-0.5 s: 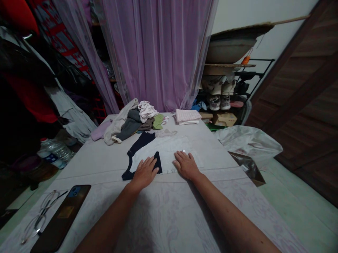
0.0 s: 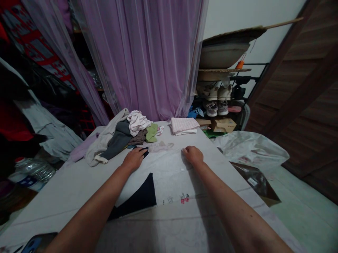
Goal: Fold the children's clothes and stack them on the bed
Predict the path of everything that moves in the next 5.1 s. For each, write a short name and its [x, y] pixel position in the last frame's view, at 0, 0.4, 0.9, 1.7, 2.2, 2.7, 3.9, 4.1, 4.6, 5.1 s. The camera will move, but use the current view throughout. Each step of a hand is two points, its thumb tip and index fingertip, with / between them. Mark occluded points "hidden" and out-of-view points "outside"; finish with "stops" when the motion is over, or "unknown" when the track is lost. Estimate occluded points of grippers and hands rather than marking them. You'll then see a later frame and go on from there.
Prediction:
left hand: [142, 156]/[146, 150] [148, 154]/[148, 153] [151, 159]/[157, 154] [156, 159]/[157, 154] [154, 194]/[156, 178] [154, 191]/[154, 177] [148, 215]/[152, 200] stops
right hand: [184, 149]/[186, 151] [182, 147]/[184, 150] [178, 148]/[176, 144] [177, 153]/[179, 148] [173, 180]/[172, 169] [190, 182]/[192, 169] [190, 197]/[187, 190] [191, 197]/[187, 189] [191, 198]/[187, 190] [190, 201]/[186, 191]

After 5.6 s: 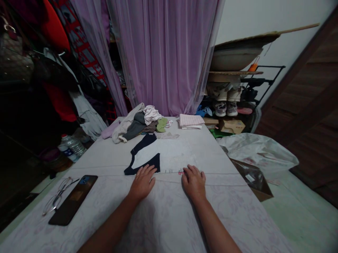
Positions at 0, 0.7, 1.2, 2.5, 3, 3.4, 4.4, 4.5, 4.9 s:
left hand: [152, 178]/[156, 170] [154, 178]/[158, 168] [155, 178]/[159, 168] [155, 178]/[158, 168] [155, 178]/[158, 168] [141, 147]/[143, 144] [145, 139]/[143, 139] [145, 137]/[143, 138] [143, 141]/[144, 142]
right hand: [185, 175]/[183, 170] [181, 173]/[178, 167] [173, 175]/[172, 167] [190, 182]/[184, 179] [193, 179]/[188, 180] [192, 148]/[190, 145] [186, 140]/[186, 141] [187, 141]/[187, 140] [193, 149]/[190, 148]

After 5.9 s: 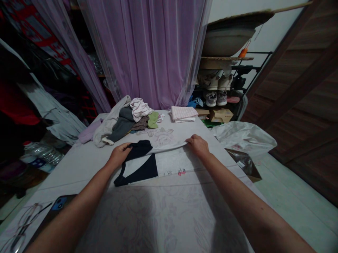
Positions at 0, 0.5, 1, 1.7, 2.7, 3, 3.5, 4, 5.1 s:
left hand: [133, 147]/[135, 145] [138, 159]/[137, 161] [131, 166]/[134, 168] [145, 157]/[144, 149] [123, 155]/[125, 154] [122, 156]/[126, 154] [132, 155]/[136, 150] [147, 164]/[151, 158] [149, 168]/[152, 157]
right hand: [189, 143]/[186, 142] [192, 149]/[188, 148] [192, 150]/[188, 151] [169, 154]/[171, 146] [181, 152]/[181, 149] [182, 152]/[181, 149] [183, 152]/[182, 149] [185, 151]/[186, 155] [166, 165]/[165, 156]

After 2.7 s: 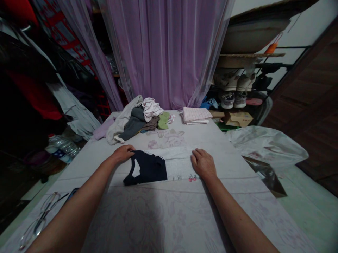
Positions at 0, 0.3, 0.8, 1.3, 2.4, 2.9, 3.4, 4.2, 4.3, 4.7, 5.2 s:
left hand: [132, 154]/[135, 153] [132, 155]/[136, 153] [142, 154]/[145, 150] [156, 165]/[160, 159] [158, 169]/[161, 158] [158, 168]/[160, 157] [158, 167]/[159, 156] [158, 168]/[159, 156] [159, 168]/[159, 156] [145, 171]/[150, 160] [134, 167]/[145, 158]
right hand: [192, 156]/[192, 152] [193, 156]/[192, 152] [194, 156]/[193, 152] [196, 155]/[197, 159] [176, 167]/[175, 158] [178, 167]/[176, 160] [179, 167]/[176, 161] [179, 167]/[176, 161] [179, 167]/[176, 161] [168, 167]/[160, 157] [164, 162]/[159, 160]

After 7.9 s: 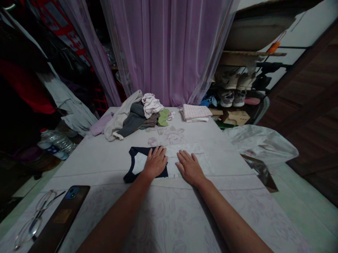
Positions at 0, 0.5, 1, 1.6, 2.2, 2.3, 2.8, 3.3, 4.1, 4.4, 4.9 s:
white child's shirt with navy sleeves: [168, 161] [168, 161] [166, 160] [168, 161] [167, 161] [167, 161] [164, 160] [159, 159] [146, 162] [146, 162] [154, 158]
left hand: [166, 157]/[167, 149] [160, 163]/[159, 153] [147, 167]/[145, 158] [178, 168]/[176, 156] [178, 167]/[177, 156] [179, 167]/[177, 156] [171, 143]/[178, 144] [155, 149]/[155, 147] [135, 158]/[136, 153] [130, 157]/[128, 153] [133, 166]/[132, 153]
right hand: [177, 163]/[176, 154] [191, 161]/[189, 155] [201, 147]/[202, 144] [197, 148]/[202, 154] [195, 147]/[201, 151] [194, 148]/[200, 151] [177, 145]/[182, 137] [177, 145]/[177, 140] [162, 155]/[165, 157] [156, 156]/[158, 158] [164, 152]/[164, 146]

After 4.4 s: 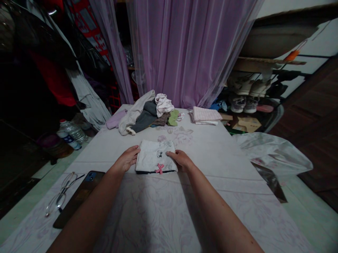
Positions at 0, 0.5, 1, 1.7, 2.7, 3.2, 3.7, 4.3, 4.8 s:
white child's shirt with navy sleeves: [156, 157] [164, 154] [172, 144] [172, 159] [175, 162] [176, 162] [177, 164] [182, 164] [208, 135]
left hand: [142, 150]/[140, 147] [144, 159]/[143, 148] [146, 152]/[146, 149] [161, 155]/[156, 155] [177, 163]/[171, 151] [175, 169]/[173, 158] [167, 158]/[163, 158] [178, 161]/[176, 158] [205, 133]/[201, 126]
right hand: [166, 152]/[167, 154] [174, 149]/[174, 143] [173, 156]/[167, 150] [183, 160]/[189, 151] [180, 159]/[181, 150] [181, 166]/[181, 156] [190, 165]/[192, 164] [195, 165]/[192, 153] [223, 137]/[223, 128]

